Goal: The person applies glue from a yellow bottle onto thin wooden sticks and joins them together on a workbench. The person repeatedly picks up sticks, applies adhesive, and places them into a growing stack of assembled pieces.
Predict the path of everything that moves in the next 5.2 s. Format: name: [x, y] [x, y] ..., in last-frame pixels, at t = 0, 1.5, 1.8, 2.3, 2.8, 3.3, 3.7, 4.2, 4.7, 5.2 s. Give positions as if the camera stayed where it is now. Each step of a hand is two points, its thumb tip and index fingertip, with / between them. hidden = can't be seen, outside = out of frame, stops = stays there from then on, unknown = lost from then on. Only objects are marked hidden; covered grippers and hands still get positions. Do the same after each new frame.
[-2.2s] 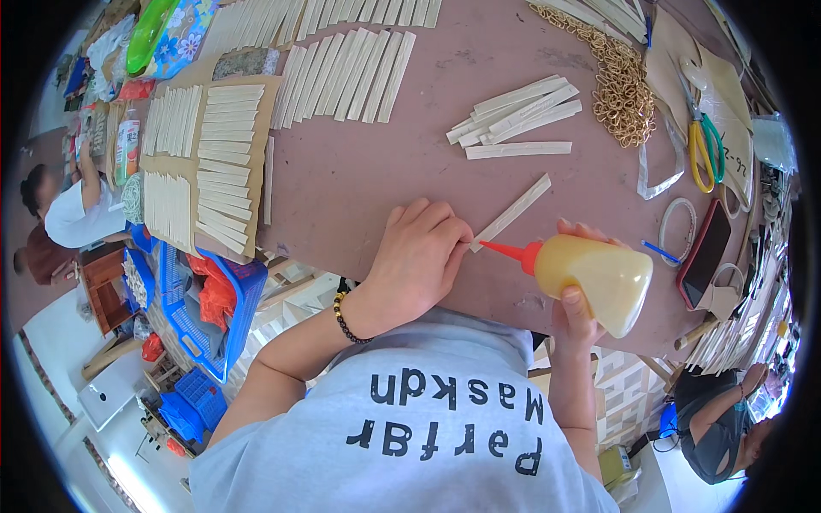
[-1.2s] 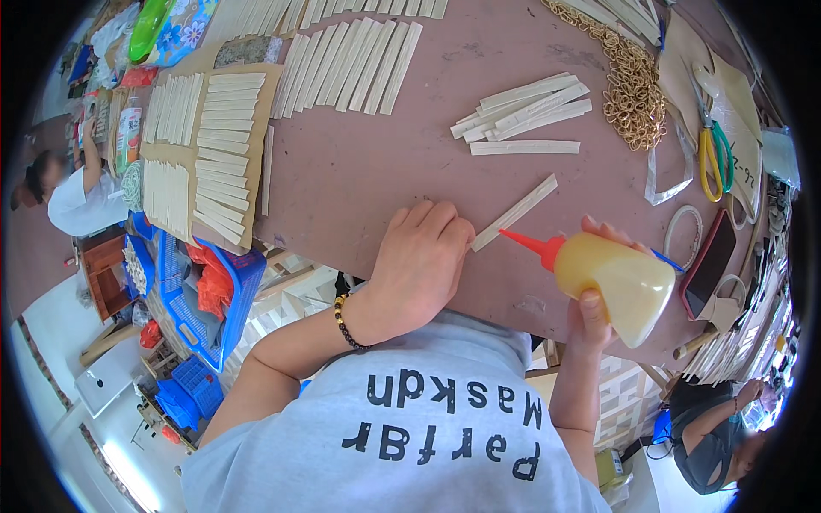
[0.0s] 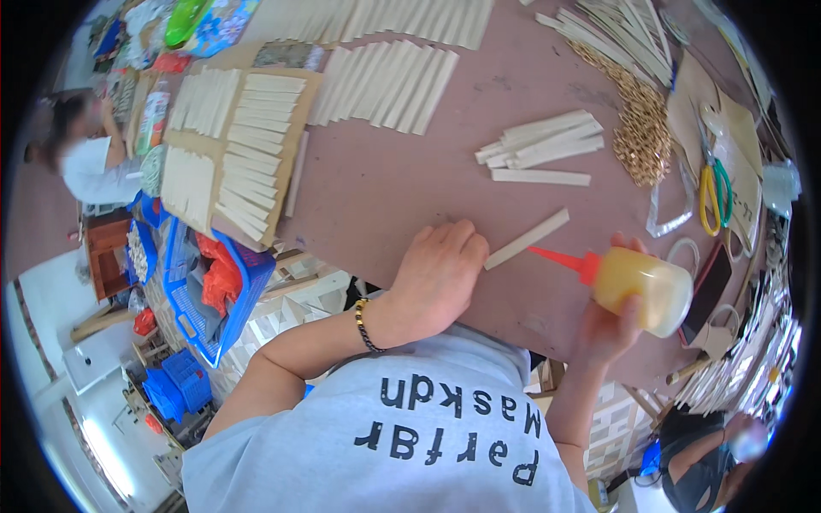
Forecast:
yellow glue bottle with red nozzle: [635, 287] [652, 265] [653, 265] [654, 265] [662, 276] [647, 252] [649, 253] [641, 264] [600, 284] [607, 284]
thin pale wooden stick: [527, 239] [308, 169] [306, 167] [302, 176] stops
thin pale wooden stick: [541, 177] [541, 177] [541, 177] [541, 177] [530, 215] [528, 220] [527, 219] [526, 221] [524, 221] [529, 217]
left hand: [470, 263]/[474, 259] [309, 186]/[293, 163] [306, 185]/[289, 160] [426, 207]/[421, 185] [490, 246]/[489, 232] [478, 254]/[484, 243] [477, 254]/[483, 245] [474, 255]/[483, 246] [467, 248]/[475, 242] [469, 250]/[473, 245]
right hand: [635, 299]/[649, 251] [666, 274]/[661, 236] unknown

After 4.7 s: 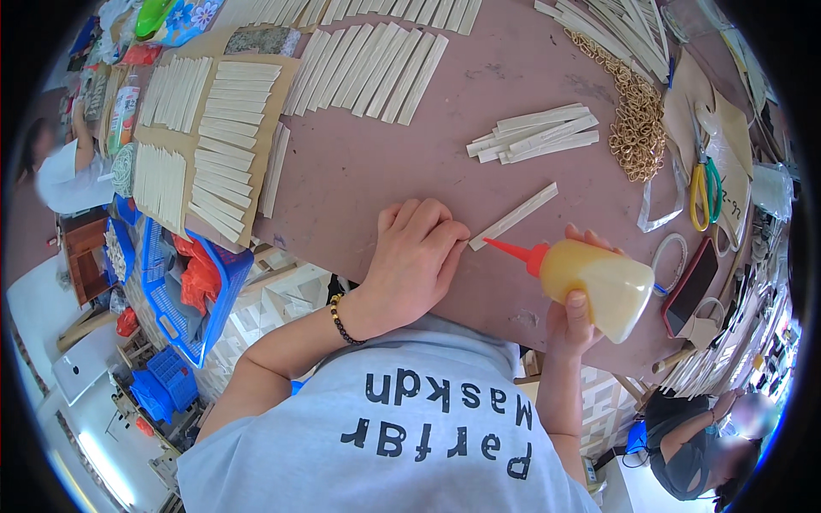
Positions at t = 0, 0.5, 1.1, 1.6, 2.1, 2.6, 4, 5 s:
yellow glue bottle with red nozzle: [593, 282] [600, 283] [617, 273] [627, 267] [637, 262] [651, 249] [648, 248] [656, 254]
thin pale wooden stick: [514, 217] [520, 212] [522, 210] [522, 210] [523, 210] [410, 202] [288, 166] [285, 178]
left hand: [454, 244]/[463, 237] [457, 245]/[461, 240] [468, 240]/[474, 237] [468, 238]/[472, 238] [467, 239]/[471, 237] [366, 243]/[367, 238] [288, 187]/[279, 175] [512, 160]/[514, 152]
right hand: [574, 297]/[616, 240] [579, 297]/[626, 243] [599, 282]/[643, 236] [607, 273]/[652, 233] [620, 263]/[656, 226] [663, 258]/[654, 215] [664, 259]/[650, 215] [670, 268]/[659, 226]

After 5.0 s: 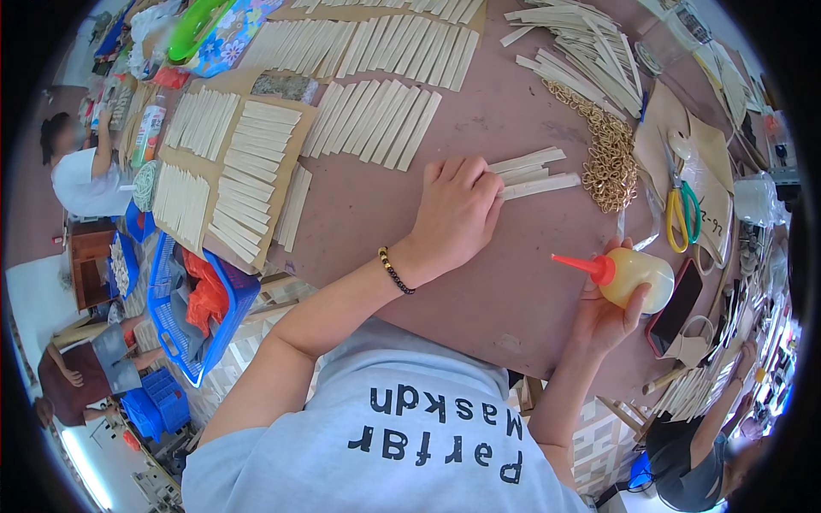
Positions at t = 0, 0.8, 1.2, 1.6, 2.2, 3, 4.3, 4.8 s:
yellow glue bottle with red nozzle: [634, 278] [621, 282] [614, 278] [604, 285] [564, 304] [546, 315] [587, 296] [612, 287]
thin pale wooden stick: [539, 186] [490, 253] [490, 254] [492, 253] [492, 253] [491, 254] [492, 253] [425, 237]
left hand: [495, 201]/[496, 194] [439, 276]/[441, 272] [441, 279]/[447, 273] [442, 279]/[447, 273] [438, 276]/[446, 270] [435, 273]/[442, 269] [440, 277]/[445, 276] [379, 273]/[381, 268]
right hand: [648, 289]/[636, 253] [622, 282]/[635, 252] [609, 276]/[632, 249] [595, 287]/[622, 254] [548, 314]/[587, 266] [523, 330]/[576, 280] [570, 305]/[612, 263] [609, 292]/[623, 250]

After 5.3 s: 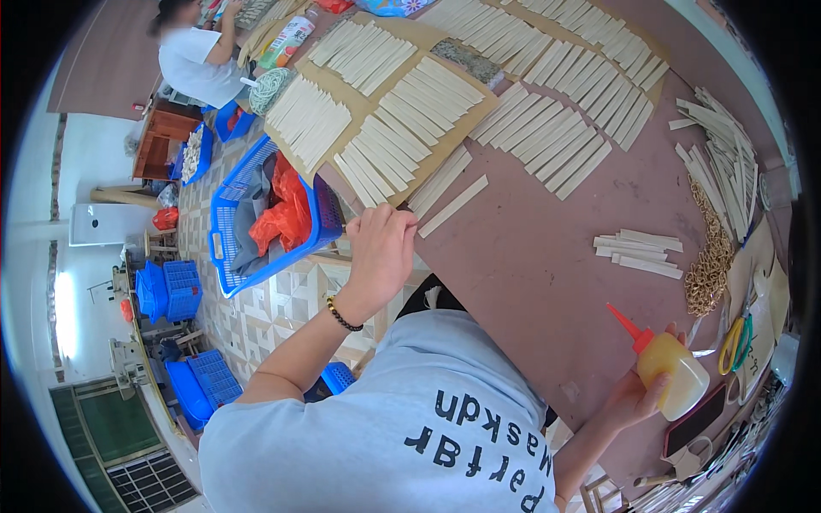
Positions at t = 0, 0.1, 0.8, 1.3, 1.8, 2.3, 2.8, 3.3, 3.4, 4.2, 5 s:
yellow glue bottle with red nozzle: [668, 371] [669, 370] [671, 372] [673, 372] [677, 377] [674, 381] [670, 386] [656, 385] [657, 387] [619, 391] [645, 392]
thin pale wooden stick: [453, 206] [454, 205] [453, 188] stops
thin pale wooden stick: [648, 267] [648, 267] [648, 267] [648, 267] [649, 273] [597, 318] stops
left hand: [411, 233]/[414, 221] [423, 232]/[425, 215] [444, 203]/[450, 170] [492, 223]/[499, 199] [613, 273]/[619, 268] [544, 333]/[557, 321] [540, 329]/[554, 325] [540, 329]/[553, 326] [538, 329]/[552, 325] [538, 308]/[548, 306] [546, 319]/[553, 318]
right hand: [671, 373]/[687, 344] [672, 373]/[687, 343] [673, 374]/[686, 345] [678, 385]/[685, 349] [685, 390]/[689, 352] [676, 381]/[692, 361] [669, 381]/[692, 367] [652, 385]/[681, 367] [647, 387]/[678, 369] [600, 398]/[649, 371] [629, 395]/[672, 374]

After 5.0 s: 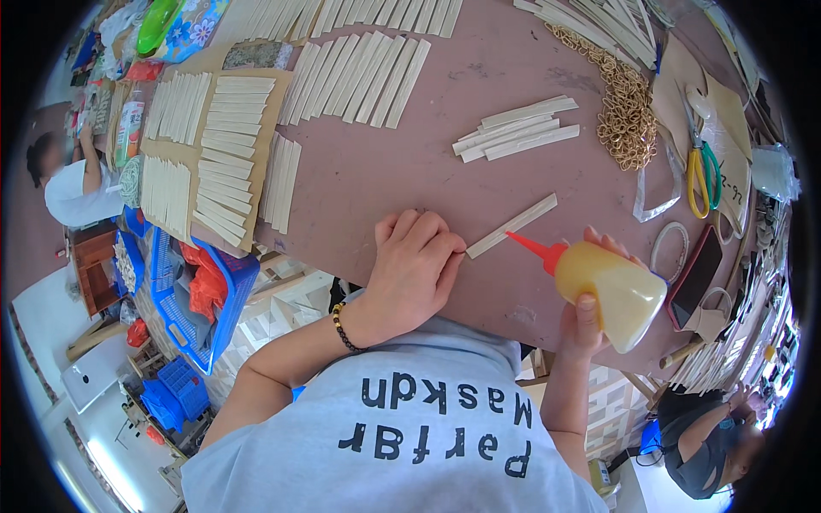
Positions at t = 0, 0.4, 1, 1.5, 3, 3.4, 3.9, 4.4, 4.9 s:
yellow glue bottle with red nozzle: [607, 287] [617, 281] [645, 259] [646, 243] [648, 246] [651, 251] [654, 252] [635, 255] [629, 256]
thin pale wooden stick: [512, 226] [513, 225] [502, 226] [316, 194] hidden [298, 191] stops
thin pale wooden stick: [532, 142] [532, 142] [532, 142] [532, 142] [532, 142] [534, 141] [534, 174] [502, 222] [502, 222]
left hand: [453, 256]/[458, 252] [457, 253]/[462, 251] [446, 252]/[448, 251] [302, 242]/[299, 238] [347, 214]/[331, 193] [497, 175]/[500, 160] [492, 203]/[492, 194] [449, 268]/[455, 252] unknown
right hand: [585, 301]/[634, 251] [596, 292]/[644, 245] [651, 268]/[651, 226] [661, 251]/[649, 210] [663, 258]/[652, 216] [668, 264]/[658, 221] [667, 262]/[660, 224] [633, 256]/[654, 220] [621, 255]/[648, 216]

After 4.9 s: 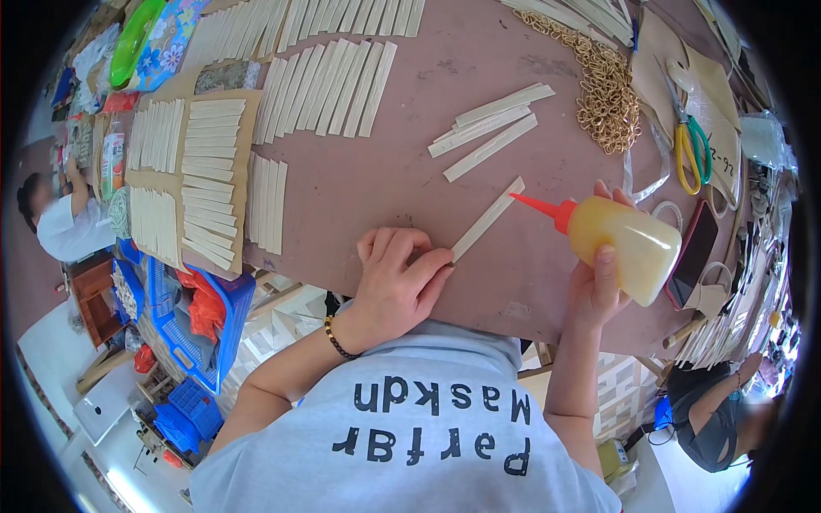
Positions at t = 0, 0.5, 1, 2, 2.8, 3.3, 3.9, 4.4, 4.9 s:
yellow glue bottle with red nozzle: [620, 242] [615, 247] [583, 273] [590, 269] [603, 256] [598, 268] [647, 239] [641, 231] [639, 229]
thin pale wooden stick: [487, 220] [487, 220] [486, 219] [487, 219] [485, 219] [486, 218] [430, 222] [304, 215] [293, 211]
right hand: [611, 244]/[637, 200] [604, 254]/[633, 206] [560, 294]/[604, 234] [578, 282]/[617, 224] [585, 270]/[626, 214] [580, 282]/[625, 221] [661, 247]/[649, 203] [654, 239]/[644, 194] [652, 236]/[644, 191]

